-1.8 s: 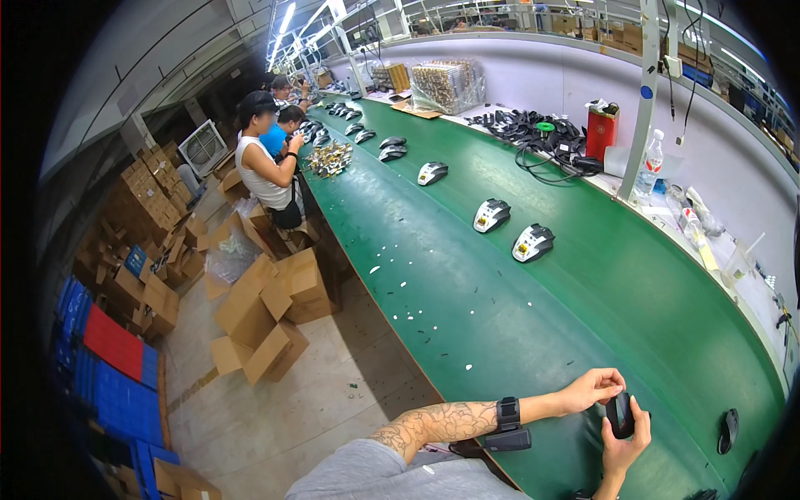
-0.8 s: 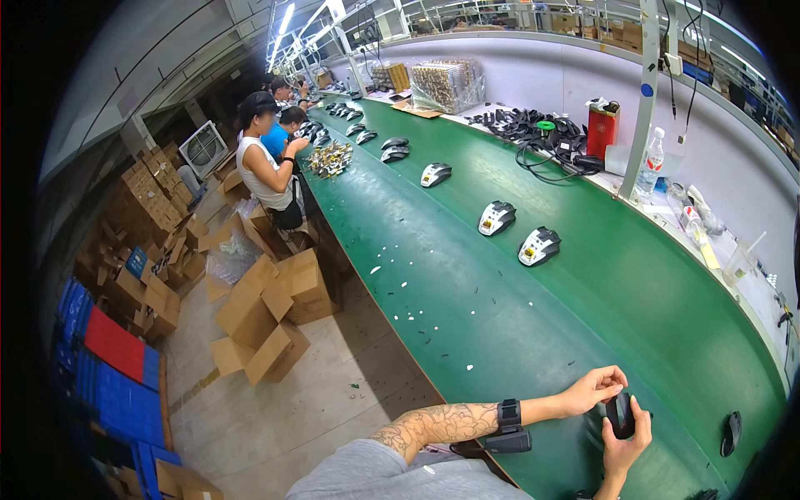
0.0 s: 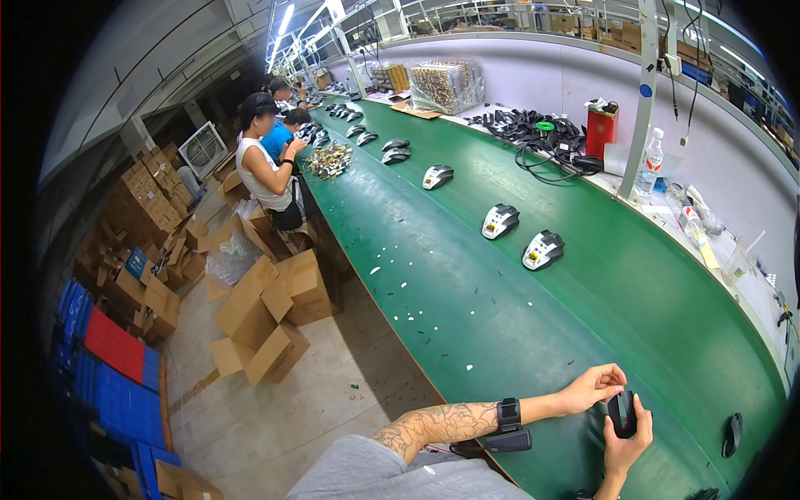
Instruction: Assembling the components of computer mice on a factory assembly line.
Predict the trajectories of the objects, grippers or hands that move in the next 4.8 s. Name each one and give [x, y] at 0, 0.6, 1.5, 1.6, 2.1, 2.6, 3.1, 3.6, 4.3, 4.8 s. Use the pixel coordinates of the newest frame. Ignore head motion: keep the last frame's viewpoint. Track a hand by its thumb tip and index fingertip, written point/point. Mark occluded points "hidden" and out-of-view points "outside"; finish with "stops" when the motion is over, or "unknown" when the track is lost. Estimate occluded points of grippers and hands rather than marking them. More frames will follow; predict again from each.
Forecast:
left hand: [621, 388]/[622, 385] [622, 389]/[622, 388] [622, 387]/[622, 388] [622, 387]/[622, 388] [622, 387]/[622, 387] [621, 387]/[622, 387] [620, 382]/[621, 383] [612, 366]/[610, 364] [608, 364]/[604, 360] [628, 346]/[625, 339]

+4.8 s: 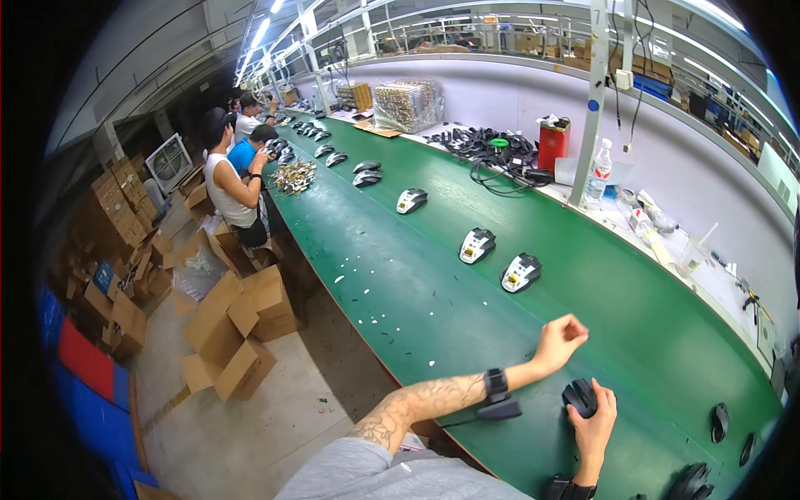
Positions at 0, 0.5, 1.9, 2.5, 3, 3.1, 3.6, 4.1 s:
black mouse top cover: [579, 399] [576, 401] [586, 383] [583, 383] [581, 372] stops
black and white mouse body: [521, 272] [524, 268] [583, 381] [580, 383] [577, 372] stops
left hand: [584, 337]/[581, 331] [534, 280]/[507, 253] [583, 372]/[583, 367] [582, 372]/[587, 366] [586, 387]/[584, 358] [585, 385]/[581, 355] [582, 386]/[578, 357] [575, 359]/[582, 352]
right hand: [573, 411]/[596, 382] [576, 415]/[592, 386] [576, 400]/[606, 380] [568, 406]/[601, 379] [587, 395]/[607, 374] stops

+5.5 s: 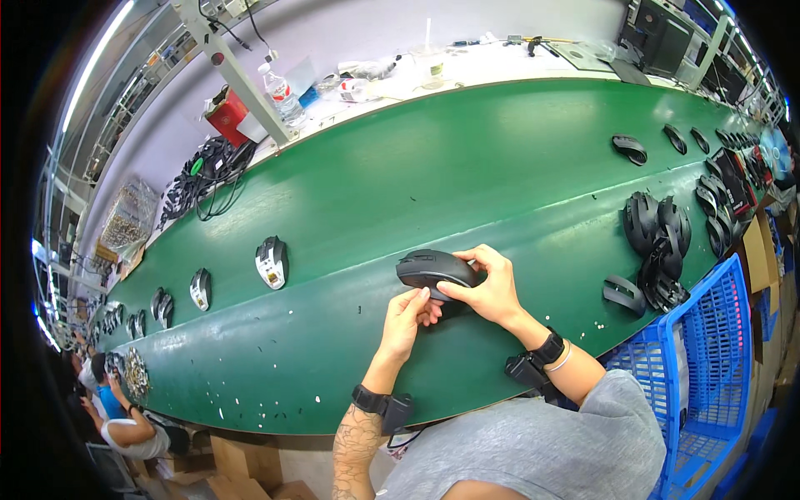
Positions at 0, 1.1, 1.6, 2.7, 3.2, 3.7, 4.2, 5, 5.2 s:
black mouse top cover: [441, 266] [512, 180] stops
black and white mouse body: [439, 272] [512, 180] stops
black mouse top cover: [624, 295] [618, 293] [432, 311] [434, 273] [438, 269] [440, 256] [406, 283] [389, 286] [394, 287]
black and white mouse body: [271, 261] [271, 261] [271, 261] [288, 254] [288, 257] [344, 267] [369, 272] [388, 291] [392, 290]
left hand: [424, 290]/[441, 300] [456, 289]/[451, 278] [456, 276]/[466, 279] [333, 243]/[293, 243] [296, 242]/[273, 250] [331, 273]/[340, 259] [374, 276]/[362, 261] [421, 289]/[384, 274] [417, 291]/[387, 272]
right hand: [445, 281]/[459, 255] [624, 284]/[629, 264] [488, 287]/[467, 249] [446, 281]/[441, 258] [444, 278]/[440, 255] [449, 271]/[451, 246] [434, 298]/[436, 252] [430, 294]/[426, 253] [442, 275]/[435, 283]

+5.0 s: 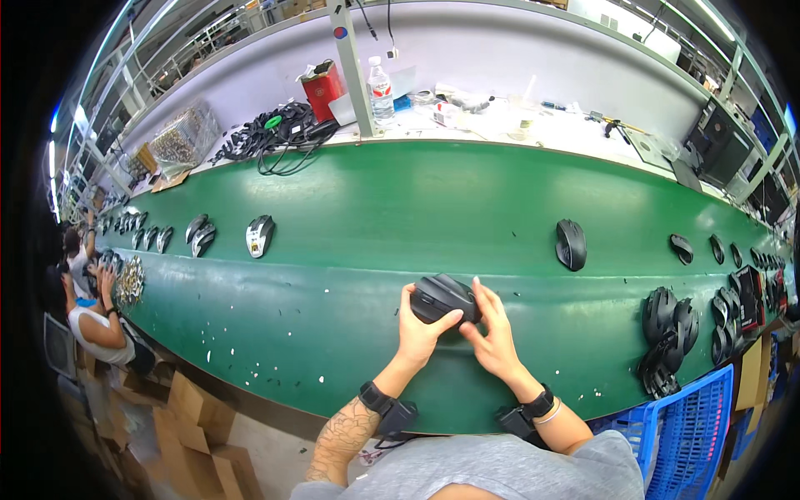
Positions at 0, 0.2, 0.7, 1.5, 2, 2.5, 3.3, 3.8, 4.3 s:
black mouse top cover: [449, 297] [447, 300] [449, 301] [471, 293] [548, 264] [544, 240] stops
black and white mouse body: [442, 301] [443, 302] [445, 303] [470, 296] [547, 266] [544, 240] stops
left hand: [460, 312]/[430, 288] [457, 312]/[433, 287] [449, 307]/[441, 291] [441, 295]/[465, 324] [464, 300]/[480, 326] [471, 295]/[483, 320] [482, 299]/[487, 320] [484, 305]/[484, 323] [484, 313]/[487, 321]
right hand: [466, 319]/[475, 282] [481, 307]/[471, 312] [480, 307]/[473, 313] [488, 301]/[483, 297] [548, 279]/[568, 266] [611, 285]/[631, 269] [657, 307]/[660, 305] [660, 298]/[660, 295] [670, 312]/[670, 296]

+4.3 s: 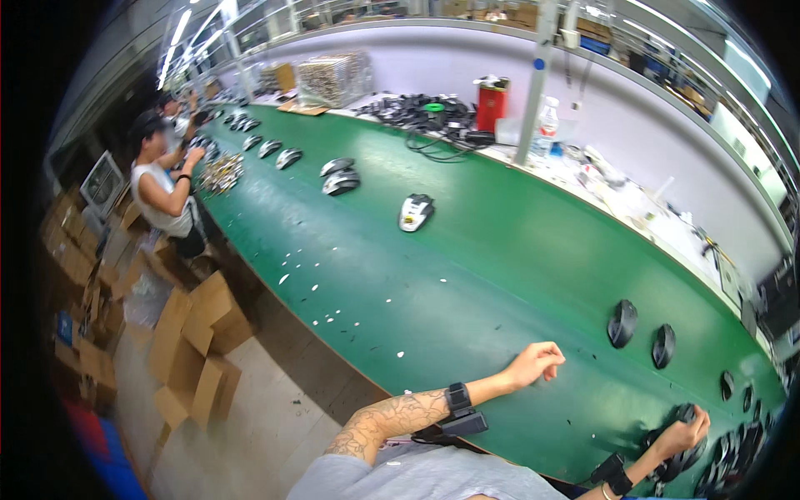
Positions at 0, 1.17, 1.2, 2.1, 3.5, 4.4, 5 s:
black mouse top cover: [685, 415] [573, 363] [573, 360] [566, 346] [570, 331] [543, 333] [534, 326]
black and white mouse body: [415, 211] [415, 211] [415, 211] [415, 211] [510, 281] [546, 330] [538, 328]
left hand: [563, 359]/[562, 367] [558, 369]/[563, 354] [557, 363]/[560, 349] [555, 334]/[557, 347] [495, 265]/[508, 267] [539, 332]/[531, 315] [534, 335]/[528, 311]
right hand: [693, 423]/[699, 410] [610, 348]/[621, 342] [611, 347]/[621, 340] [560, 363]/[579, 331] [553, 344]/[576, 321] [528, 358]/[557, 326] [551, 346]/[545, 347]

